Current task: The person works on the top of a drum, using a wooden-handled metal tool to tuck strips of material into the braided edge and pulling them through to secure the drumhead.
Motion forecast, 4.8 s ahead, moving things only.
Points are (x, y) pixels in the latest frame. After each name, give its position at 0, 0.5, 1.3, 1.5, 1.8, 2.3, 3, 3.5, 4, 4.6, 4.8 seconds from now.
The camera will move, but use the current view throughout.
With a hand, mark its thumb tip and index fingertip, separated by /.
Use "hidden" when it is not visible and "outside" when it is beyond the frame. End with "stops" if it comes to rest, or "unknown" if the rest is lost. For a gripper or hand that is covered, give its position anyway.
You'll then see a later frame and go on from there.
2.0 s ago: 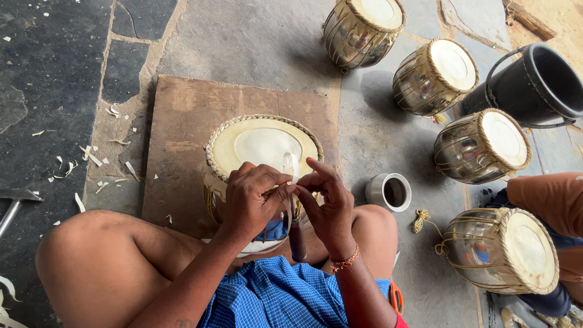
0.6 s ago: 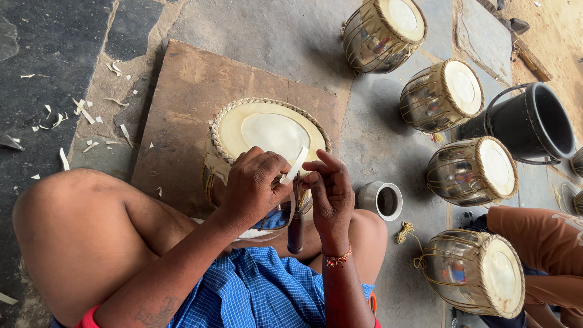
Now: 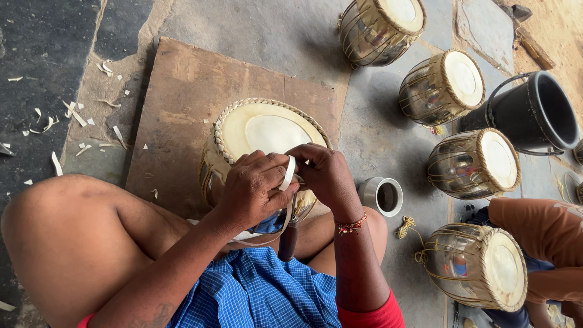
drum with braided rim and cream head: (267, 155) (261, 155) (260, 155) (260, 155) (261, 154) (262, 154) (263, 155) (262, 154) (263, 154) (258, 161) (261, 169)
wooden-handled awl: (288, 240) (288, 240) (288, 240) (288, 240) (288, 240) (288, 240) (288, 240) (288, 240) (288, 240) (288, 227) (292, 231)
white lacing strip: (289, 177) (282, 168) (279, 166) (279, 165) (280, 164) (281, 162) (285, 162) (284, 159) (282, 158) (265, 230) (262, 225)
left hand: (297, 187)/(288, 174) (287, 174)/(282, 169) (284, 170)/(276, 167) (284, 171)/(274, 166) (283, 175)/(277, 167) (282, 173)/(272, 167) (285, 174)/(278, 167) (287, 170)/(275, 167) (288, 168)/(276, 167) (287, 152)/(277, 154) (288, 153)/(281, 148)
right hand: (293, 165)/(287, 155) (318, 146)/(320, 136) (308, 161)/(309, 148) (295, 174)/(296, 152) (295, 175)/(296, 155) (294, 176)/(293, 156) (291, 171)/(293, 148) (302, 165)/(308, 134) (304, 168)/(303, 140) (273, 235)/(279, 205) (289, 220)/(272, 192)

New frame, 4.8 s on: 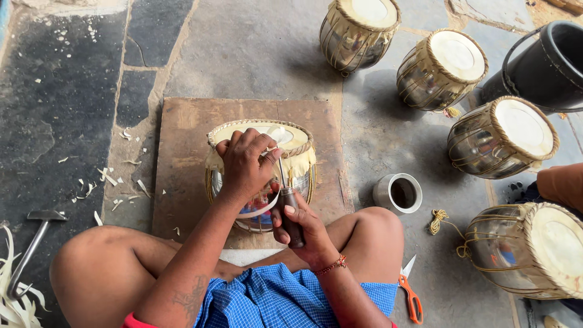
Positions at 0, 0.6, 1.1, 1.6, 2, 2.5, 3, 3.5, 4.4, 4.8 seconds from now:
drum with braided rim and cream head: (261, 169) (258, 173) (261, 170) (258, 169) (259, 170) (265, 172) (257, 148) (269, 156) stops
wooden-handled awl: (290, 211) (294, 239) (296, 260) (296, 260) (296, 260) (331, 252) (365, 244) (398, 201) (322, 143) (305, 122)
white lacing strip: (262, 210) (291, 206) (296, 165) (290, 198) (295, 206) (292, 225) (274, 210) stops
left hand: (280, 151)/(274, 148) (275, 179)/(279, 166) (284, 188)/(287, 178) (279, 185)/(279, 181) (278, 187)/(280, 172) (289, 180)/(290, 161) (272, 168)/(268, 160) (279, 198)/(274, 185) (272, 183)/(277, 167) (269, 178)/(273, 159)
right hand: (289, 205)/(274, 186) (280, 281)/(270, 268) (289, 188)/(297, 191) (297, 209)/(304, 203) (290, 209)/(303, 209) (289, 261)/(295, 259) (363, 259)/(371, 245) (396, 208)/(408, 197) (341, 130)/(346, 125) (328, 102)/(323, 101)

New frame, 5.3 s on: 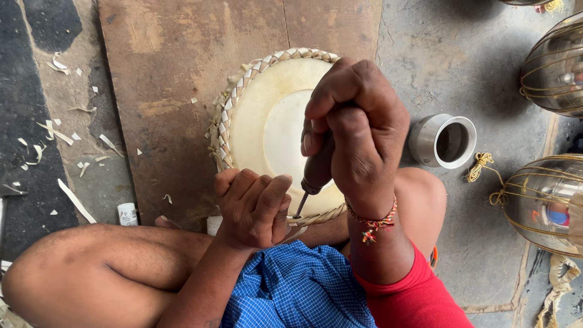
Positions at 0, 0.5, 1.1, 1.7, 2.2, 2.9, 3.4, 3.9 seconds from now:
drum with braided rim and cream head: (282, 135) (299, 139) (293, 151) (286, 165) (289, 154) stops
wooden-handled awl: (318, 169) (304, 231) (298, 203) stops
white lacing strip: (295, 233) (295, 233) (295, 242) (272, 250) (282, 281) (264, 266) (264, 260) (263, 257)
left hand: (286, 194)/(290, 171) (278, 200)/(280, 184) (283, 205)/(284, 193) (277, 214)/(276, 199) (266, 237)/(271, 249) (290, 262)/(296, 248) (277, 242)/(275, 236) (269, 232)/(267, 228)
right hand: (343, 99)/(322, 119) (318, 177)/(316, 200) (286, 258)/(296, 253) (259, 246)/(262, 249) (278, 269)/(276, 267) (294, 274)/(294, 265) (296, 256)/(300, 249) (299, 252)/(300, 245)

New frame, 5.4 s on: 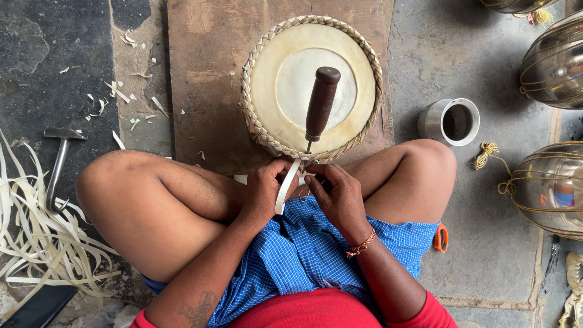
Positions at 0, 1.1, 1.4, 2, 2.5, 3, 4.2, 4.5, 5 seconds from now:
drum with braided rim and cream head: (312, 91) (312, 91) (312, 91) (312, 91) (312, 91) (312, 91) (303, 95) (323, 95) (332, 100)
wooden-handled awl: (320, 108) (320, 108) (320, 108) (320, 108) (320, 108) (324, 117) (369, 149) (388, 154) hidden
white lacing strip: (286, 186) (280, 191) (278, 192) (280, 192) (282, 188) (289, 184) (310, 103) (310, 103) (384, 95)
left hand: (297, 175)/(293, 171) (296, 177)/(296, 172) (292, 177)/(292, 172) (300, 177)/(298, 173) (296, 177)/(295, 172) (291, 171)/(283, 163) (317, 131)/(331, 115) (335, 137)/(344, 118) (336, 153)/(342, 140)
right hand: (308, 179)/(310, 169) (315, 184)/(315, 174) (317, 185)/(317, 174) (308, 181)/(311, 175) (321, 167)/(329, 165) (328, 74)/(304, 72) (356, 104)/(360, 97) (381, 104)/(384, 88) (390, 63)/(409, 64)

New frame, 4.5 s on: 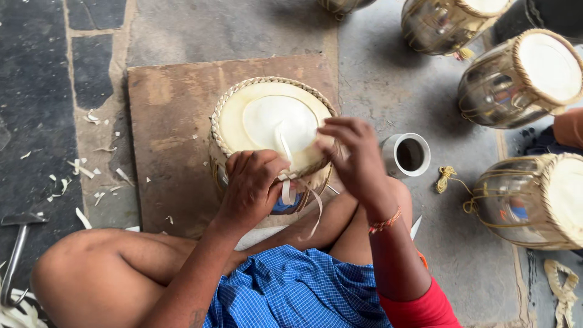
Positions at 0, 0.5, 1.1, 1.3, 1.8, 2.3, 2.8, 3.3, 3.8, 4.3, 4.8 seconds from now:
drum with braided rim and cream head: (275, 141) (284, 144) (281, 138) (276, 141) (263, 134) (279, 144) (283, 155) (286, 141) (282, 142) stops
wooden-handled awl: (333, 190) hidden hidden hidden hidden (462, 147) (465, 145) (387, 117) (341, 102) (305, 100) (297, 107)
white lacing strip: (284, 150) (322, 138) (339, 156) (321, 128) (298, 151) stops
left hand: (285, 180)/(289, 164) (290, 194)/(292, 182) (300, 174)/(286, 166) (294, 170)/(286, 160) (275, 159)/(263, 150) (296, 192)/(292, 185) (293, 207)/(292, 197) (292, 198)/(295, 190) (308, 191)/(293, 183) (283, 162)/(282, 153) (289, 166)/(288, 159)
right hand: (322, 145)/(323, 131) (320, 112)/(336, 111) (291, 152)/(296, 149) (306, 132)/(310, 136) (320, 165)/(327, 146) (452, 146)/(488, 138) (460, 144)/(495, 126) (424, 92)/(416, 84) (367, 73)/(360, 72) (315, 53)/(306, 67) (298, 70)/(293, 90)

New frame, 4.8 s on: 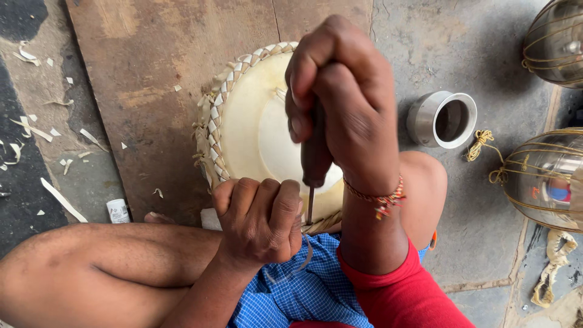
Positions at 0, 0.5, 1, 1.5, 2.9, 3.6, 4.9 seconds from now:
drum with braided rim and cream head: (278, 137) (287, 157) (286, 161) (273, 153) (269, 148) stops
wooden-handled awl: (315, 157) (305, 224) (305, 260) stops
white lacing strip: (304, 260) (304, 260) (304, 260) (296, 233) (268, 234) (267, 244) (260, 235)
left hand: (293, 195)/(291, 179) (280, 219)/(284, 195) (274, 226)/(278, 211) (271, 220)/(278, 201) (267, 251)/(273, 243) (272, 251)/(279, 245) (264, 236)/(264, 230)
right hand: (322, 66)/(308, 102) (299, 173)/(294, 190) (362, 233)/(353, 206) (296, 252)/(316, 246) (287, 258)/(290, 249) (292, 264)/(291, 253) (289, 282)/(283, 262)

